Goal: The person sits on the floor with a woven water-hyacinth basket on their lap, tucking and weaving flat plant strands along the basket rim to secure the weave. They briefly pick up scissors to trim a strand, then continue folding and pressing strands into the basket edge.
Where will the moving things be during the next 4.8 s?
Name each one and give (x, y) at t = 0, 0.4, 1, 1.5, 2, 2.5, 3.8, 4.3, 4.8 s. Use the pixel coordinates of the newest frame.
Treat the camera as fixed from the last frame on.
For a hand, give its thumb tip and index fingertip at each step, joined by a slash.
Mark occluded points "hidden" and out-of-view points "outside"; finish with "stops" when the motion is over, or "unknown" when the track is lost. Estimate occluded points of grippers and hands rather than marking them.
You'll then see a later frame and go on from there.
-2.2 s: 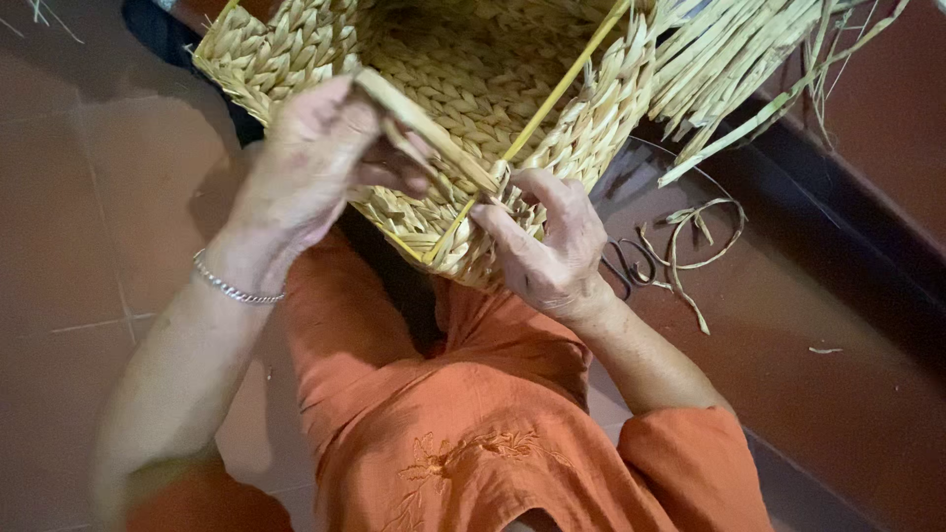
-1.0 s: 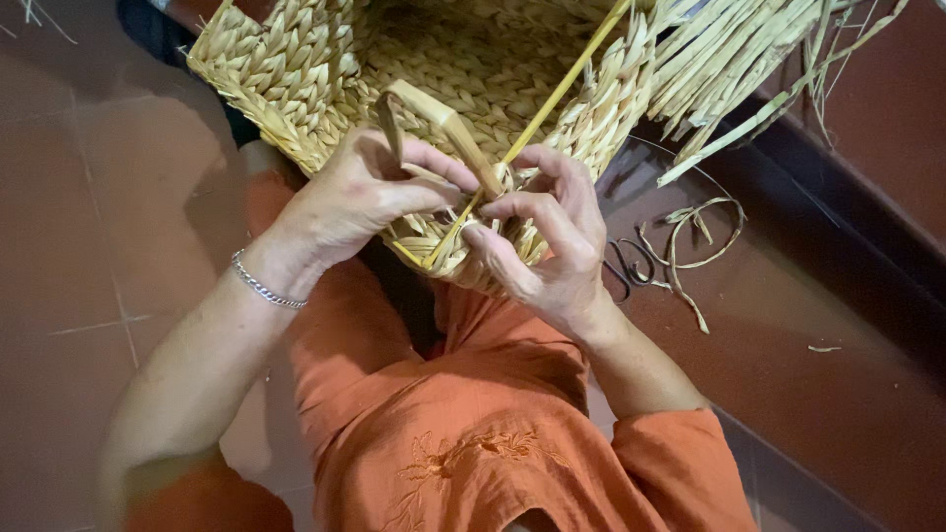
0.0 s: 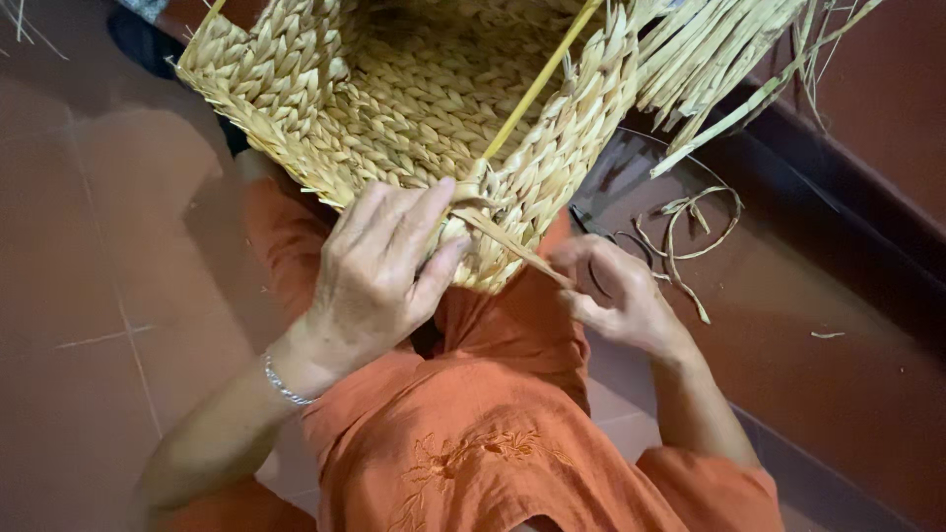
flat dried plant strand: (510, 244) (493, 244) (493, 254) (521, 247) (239, 168) (332, 107) (406, 164) (407, 166) (508, 257)
left hand: (459, 236)/(444, 176) (454, 217)/(443, 184) (460, 211)/(471, 178) (482, 243)/(469, 208) (418, 197)/(402, 172) (322, 86)/outside (441, 198)/(442, 173) (441, 206)/(458, 184) (438, 229)/(458, 195)
right hand: (570, 298)/(570, 270) (502, 261)/(535, 283) (507, 282)/(523, 304) (563, 273)/(567, 297) (506, 204)/(496, 166) (470, 206)/(486, 158) (444, 270)/(475, 218) (482, 231)/(491, 226) (589, 304)/(592, 304)

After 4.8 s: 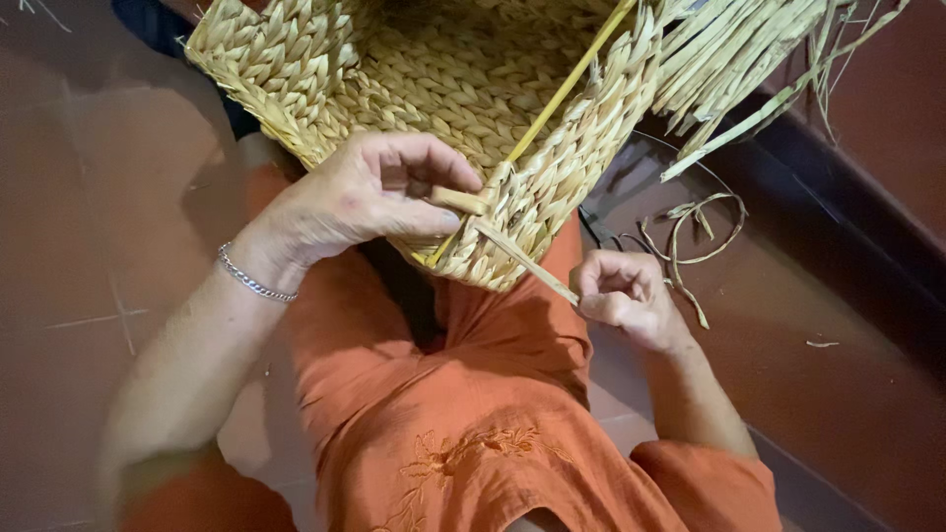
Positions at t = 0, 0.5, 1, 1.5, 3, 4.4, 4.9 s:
flat dried plant strand: (517, 256) (517, 240) (537, 277) (509, 309) (359, 117) (425, 184) (428, 183)
left hand: (450, 224)/(472, 191) (448, 217)/(463, 188) (471, 221)/(458, 191) (468, 216)/(463, 200) (381, 136)/(378, 91) (443, 204)/(443, 178) (441, 205)/(451, 168)
right hand: (594, 306)/(597, 306) (545, 261)/(514, 241) (523, 260)/(542, 289) (512, 316)/(537, 336) (456, 272)/(462, 226) (468, 244)/(484, 228) (479, 231)/(488, 233)

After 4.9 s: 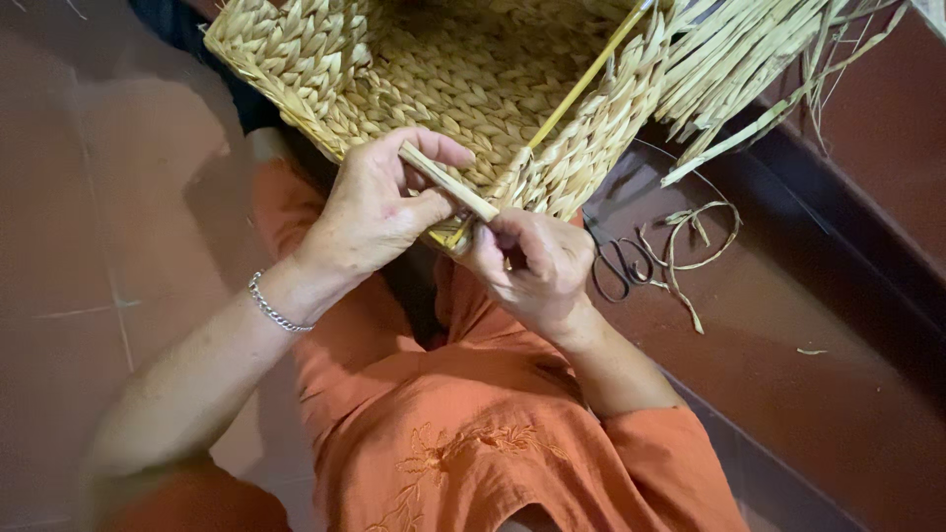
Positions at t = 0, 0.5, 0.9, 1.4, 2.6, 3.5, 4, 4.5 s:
woven water-hyacinth basket: (449, 92) (447, 97) (454, 102) (455, 100) (452, 96) (452, 84) (461, 68) (459, 75)
flat dried plant strand: (439, 176) (503, 259) (498, 273) (514, 274) (510, 303) (353, 214) (416, 101) (421, 97)
left hand: (451, 198)/(462, 163) (455, 213)/(461, 174) (468, 235)/(495, 196) (467, 238)/(488, 202) (479, 232)/(466, 210) (449, 189)/(441, 170) (455, 102)/(370, 21) (403, 76)/(416, 54)
right hand: (487, 224)/(496, 226) (559, 302)/(561, 306) (549, 304)/(552, 304) (558, 312)/(562, 313) (502, 294)/(523, 319) (492, 243)/(517, 213) (494, 216)/(535, 174) (503, 229)/(519, 191)

